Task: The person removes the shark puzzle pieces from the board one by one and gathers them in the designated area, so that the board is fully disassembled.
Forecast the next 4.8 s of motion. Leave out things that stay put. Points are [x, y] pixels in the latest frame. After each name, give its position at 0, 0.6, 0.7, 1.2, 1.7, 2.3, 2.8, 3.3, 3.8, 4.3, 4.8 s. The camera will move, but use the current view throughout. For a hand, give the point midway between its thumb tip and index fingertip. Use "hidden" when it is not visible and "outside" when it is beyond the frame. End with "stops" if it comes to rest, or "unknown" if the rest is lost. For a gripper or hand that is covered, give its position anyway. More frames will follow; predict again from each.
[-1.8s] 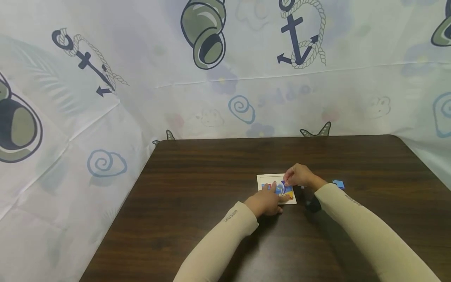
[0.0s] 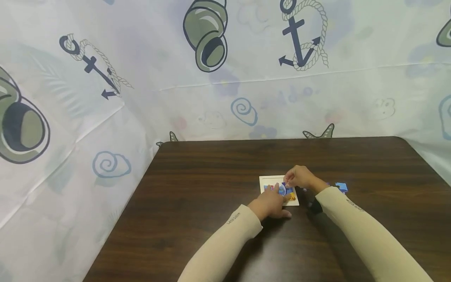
blue and purple edge puzzle piece: [289, 189] [289, 188] [289, 188] [288, 187] [304, 177] [355, 203] stops
right hand: [280, 185] [280, 185] [280, 184] [280, 182] [297, 172] [345, 200] [350, 204] [323, 187] [283, 190] [273, 185] [271, 189]

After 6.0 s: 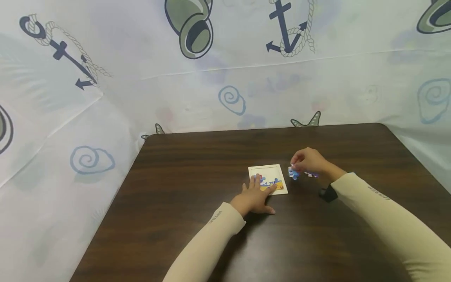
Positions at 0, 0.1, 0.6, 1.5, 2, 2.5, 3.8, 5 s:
light blue and white puzzle piece: [294, 174] [308, 177] [321, 190] [320, 190] hidden hidden hidden hidden
right hand: [287, 168] [299, 171] [311, 184] [311, 183] [275, 178] [269, 184] [252, 176] [254, 174]

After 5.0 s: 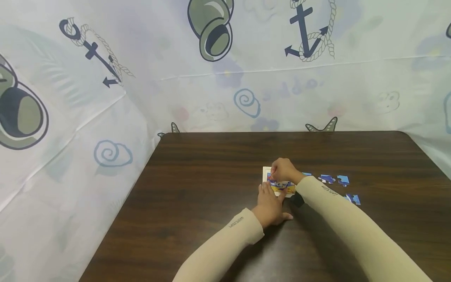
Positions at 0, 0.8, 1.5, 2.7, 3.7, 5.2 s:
blue and pink puzzle piece: [272, 177] [274, 165] [316, 195] stops
orange-yellow corner puzzle piece: [291, 189] [291, 189] [291, 189] [291, 186] [300, 183] [365, 223]
right hand: [266, 177] [270, 166] [308, 194] [282, 184] [293, 180] [340, 205]

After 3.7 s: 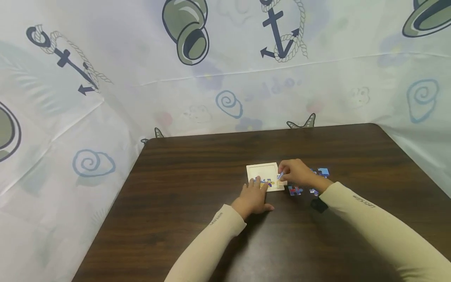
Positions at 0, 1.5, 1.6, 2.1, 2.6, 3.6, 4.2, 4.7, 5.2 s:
orange-yellow corner puzzle piece: [282, 179] [341, 212] stops
yellow, blue and white edge puzzle piece: [266, 183] [266, 183] [266, 183] [265, 183] [261, 184] [291, 187] [322, 210] stops
right hand: [275, 177] [319, 198] [310, 193] [261, 183] [257, 185] [285, 185] [315, 207] [316, 209] [311, 204]

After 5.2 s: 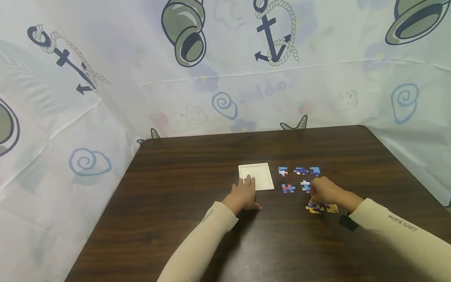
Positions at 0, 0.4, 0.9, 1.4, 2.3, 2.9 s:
blue and yellow corner puzzle piece: [247, 183] [247, 183] [246, 182] [246, 180] [293, 208] [293, 209]
right hand: [303, 200] [253, 182] [242, 182] [241, 180] [284, 206] [283, 205]

